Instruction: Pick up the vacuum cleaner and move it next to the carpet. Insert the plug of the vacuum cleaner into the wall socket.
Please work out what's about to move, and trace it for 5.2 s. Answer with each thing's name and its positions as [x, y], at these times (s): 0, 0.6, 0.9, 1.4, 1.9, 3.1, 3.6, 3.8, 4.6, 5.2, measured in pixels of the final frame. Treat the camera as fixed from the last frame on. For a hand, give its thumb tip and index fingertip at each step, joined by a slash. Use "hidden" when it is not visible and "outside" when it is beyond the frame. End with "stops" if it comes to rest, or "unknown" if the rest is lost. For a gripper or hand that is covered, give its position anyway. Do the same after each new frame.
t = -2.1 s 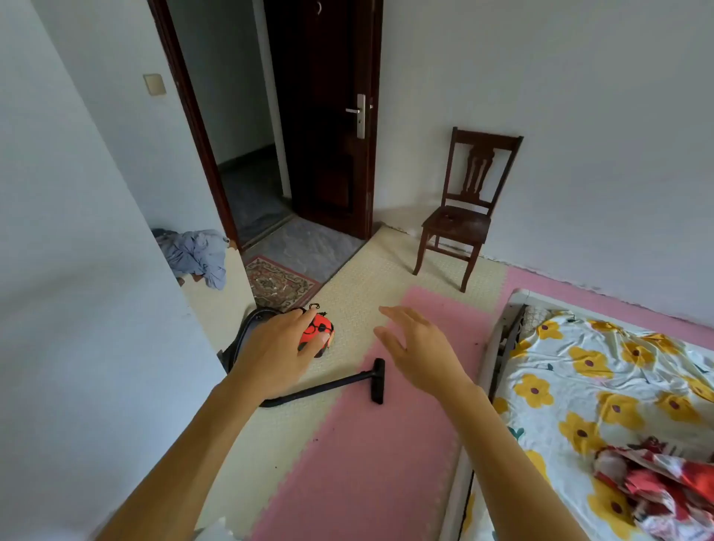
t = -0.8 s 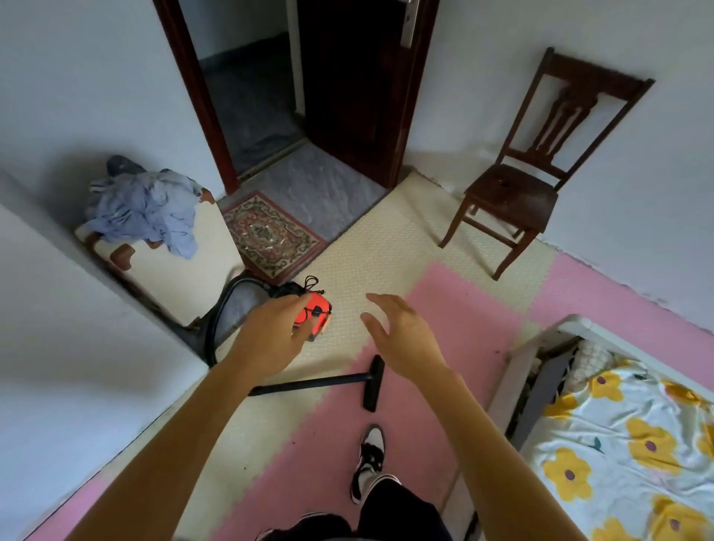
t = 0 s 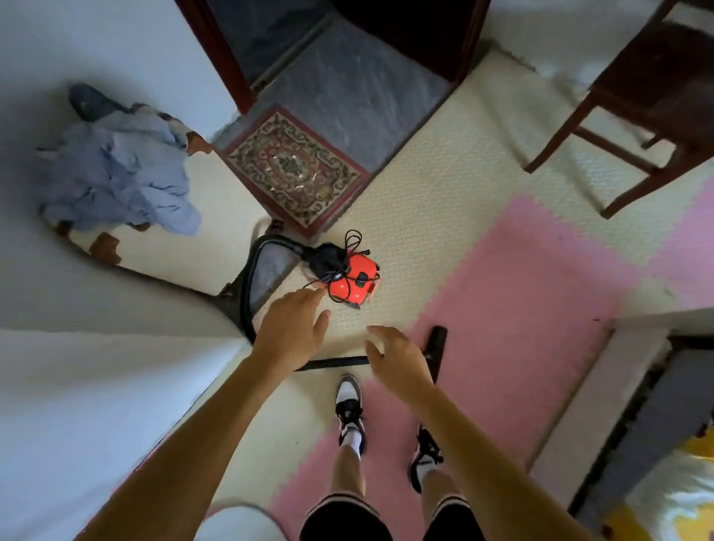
red and black vacuum cleaner body: [345, 272] [345, 272] [344, 271] [342, 270] [331, 274] [319, 255] [322, 252] [321, 248] [320, 241] [313, 237]
black vacuum wand with floor nozzle and hose: [357, 360] [357, 360] [368, 358] [371, 362] [403, 303] [372, 198] [371, 199] [368, 205] [362, 209] [364, 211]
black power plug with cord: [365, 252] [365, 252] [365, 252] [363, 251] [342, 239] [281, 231] stops
left hand: [328, 309]/[323, 287] [342, 276]/[345, 264] [333, 272]/[337, 263] [332, 265]/[332, 256] [315, 277]/[313, 266] [308, 233]/[303, 242] [308, 228]/[308, 236] [310, 225]/[308, 232] [314, 226]/[315, 230] [321, 241]/[323, 241]
right hand: [366, 341]/[366, 327] [361, 345]/[363, 350] [364, 344]/[365, 354] [370, 349]/[372, 357] [392, 294]/[395, 295] [358, 193]/[361, 186] [356, 189]/[358, 184] [354, 194]/[355, 189] [341, 194]/[337, 190] [319, 232]/[315, 225]

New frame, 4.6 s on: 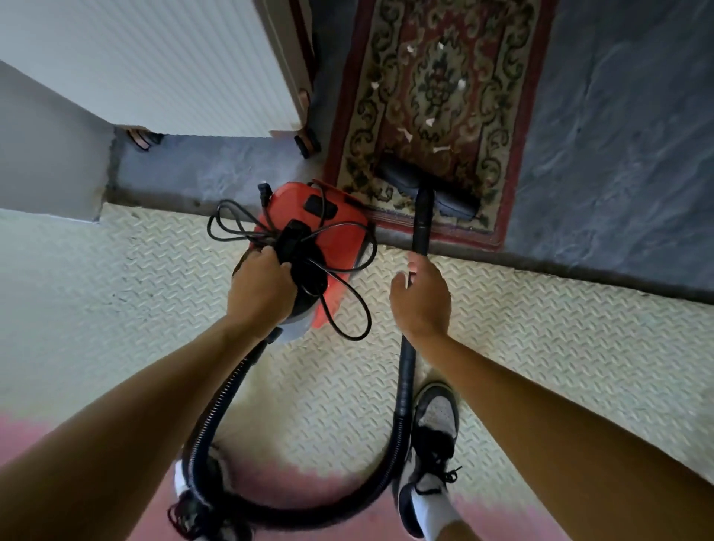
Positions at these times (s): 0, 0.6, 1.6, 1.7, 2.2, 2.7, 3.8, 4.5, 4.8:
red and black vacuum cleaner body: [307, 254] [290, 248] [301, 245] [300, 245] [301, 243] [304, 241] [309, 260] stops
black power plug with cord: [264, 192] [264, 192] [387, 287] [378, 287] [385, 273] [383, 282] outside hidden hidden
left hand: [283, 263]/[278, 269] [244, 310]/[247, 314] [300, 292]/[303, 277] [294, 296]/[298, 281] [289, 289]/[299, 272] [274, 292]/[289, 277] outside/[18, 210] unknown
right hand: [399, 270]/[408, 251] [284, 275]/[299, 252] [388, 308]/[394, 288] [378, 305]/[391, 291] [311, 263]/[328, 252] [302, 269]/[318, 266] outside unknown

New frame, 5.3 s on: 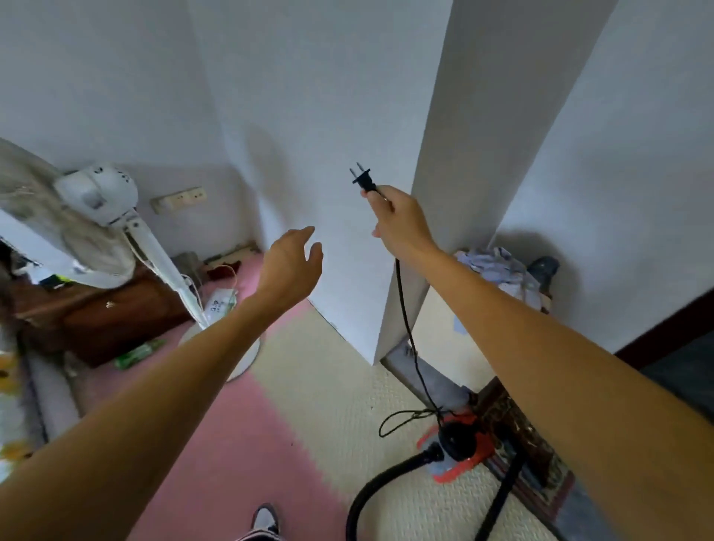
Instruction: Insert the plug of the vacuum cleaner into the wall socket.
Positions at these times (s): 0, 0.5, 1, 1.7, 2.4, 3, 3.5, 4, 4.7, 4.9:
black power plug with cord: [365, 180] [238, 151] [174, 80] [165, 68] [139, 94] [185, 196] stops
left hand: [317, 242]/[309, 226] [187, 181]/[190, 174] [162, 153]/[162, 154] [154, 103]/[147, 108] [141, 128]/[140, 133] [182, 196]/[175, 194] [186, 204]/[178, 200] stops
right hand: [372, 191]/[364, 200] [241, 158]/[238, 162] [181, 84]/[185, 99] [171, 71]/[173, 84] [142, 96]/[146, 106] [185, 195]/[187, 200] stops

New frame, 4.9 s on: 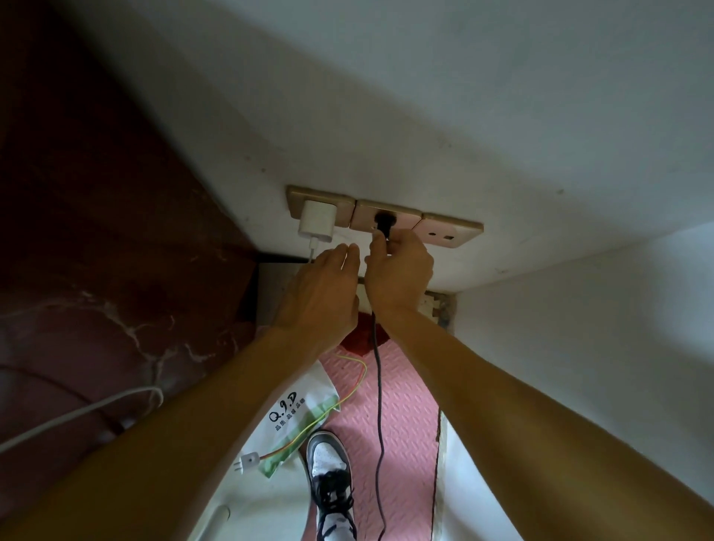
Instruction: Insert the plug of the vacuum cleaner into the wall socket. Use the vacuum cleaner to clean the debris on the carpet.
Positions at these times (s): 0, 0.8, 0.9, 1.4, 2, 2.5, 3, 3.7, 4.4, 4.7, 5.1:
left hand: [355, 284]/[354, 240] [387, 449]/[373, 355] unknown
right hand: [383, 228]/[380, 240] [462, 389]/[454, 345] outside unknown

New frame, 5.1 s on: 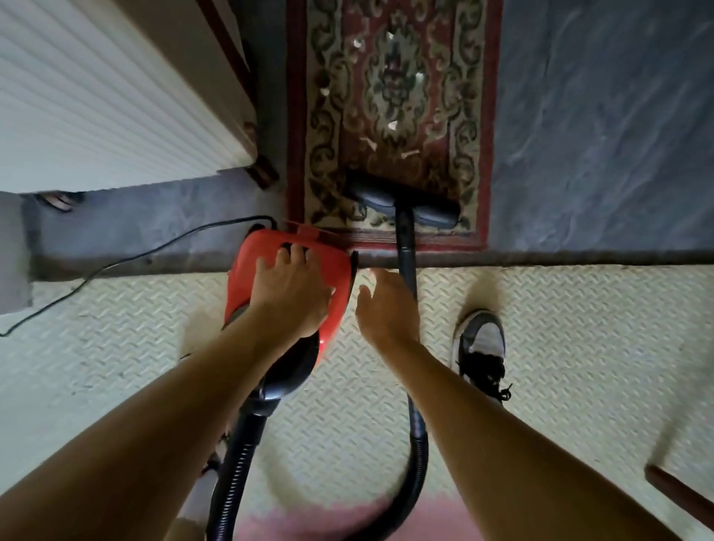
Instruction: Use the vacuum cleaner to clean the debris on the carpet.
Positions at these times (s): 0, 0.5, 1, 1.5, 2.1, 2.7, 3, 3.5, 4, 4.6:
black vacuum wand with floor nozzle and hose: [409, 296] [409, 293] [408, 289] [408, 192] [416, 236] [420, 243] [417, 270] [442, 205] [428, 197] [415, 175]
left hand: [332, 285]/[311, 253] [341, 295]/[309, 246] [335, 284]/[304, 242] [335, 254]/[309, 238] [407, 174]/[393, 168] [386, 166]/[371, 160] [381, 176]/[367, 170] [387, 169]/[373, 162] [385, 135]/[371, 134] [362, 134]/[350, 138]
right hand: [365, 284]/[375, 268] [381, 276]/[400, 252] [393, 264]/[411, 251] [385, 169]/[414, 140] [401, 213]/[416, 187] [414, 235]/[429, 216] [410, 280]/[424, 260] [433, 189]/[449, 172] [421, 185]/[439, 165] [407, 166]/[416, 146]

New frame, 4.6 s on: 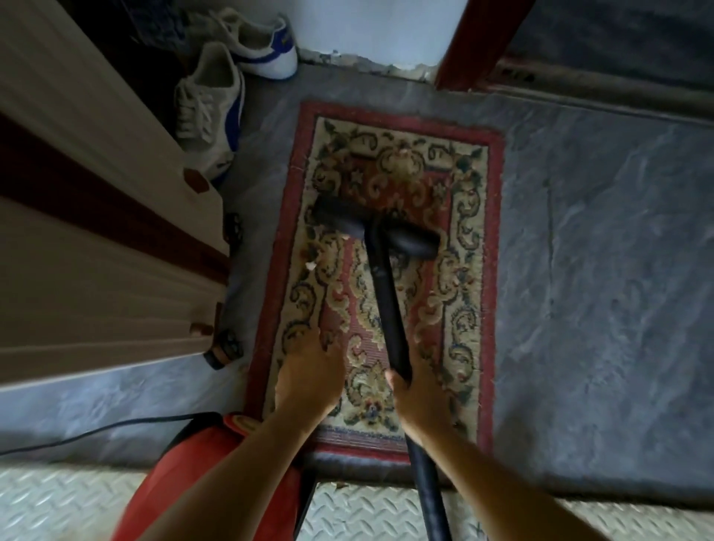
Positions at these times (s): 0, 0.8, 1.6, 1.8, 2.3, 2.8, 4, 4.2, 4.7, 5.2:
black vacuum wand with floor nozzle and hose: [400, 368] [381, 395] [371, 496] [376, 489] [400, 452] [404, 455] [395, 425] [400, 323] [391, 391] [407, 284]
left hand: [334, 340]/[322, 335] [323, 364]/[313, 355] [328, 395]/[328, 392] [329, 389]/[320, 375] [319, 391]/[308, 372] [311, 411]/[311, 401] [315, 395]/[311, 387] [316, 359]/[312, 359] [342, 331]/[340, 331] [346, 318]/[345, 307]
right hand: [388, 368]/[402, 340] [368, 397]/[395, 362] [359, 509]/[382, 454] [363, 494]/[384, 445] [383, 458]/[402, 420] [383, 457]/[402, 426] [376, 428]/[390, 403] [381, 320]/[394, 306] [378, 385]/[397, 353] [394, 281]/[407, 265]

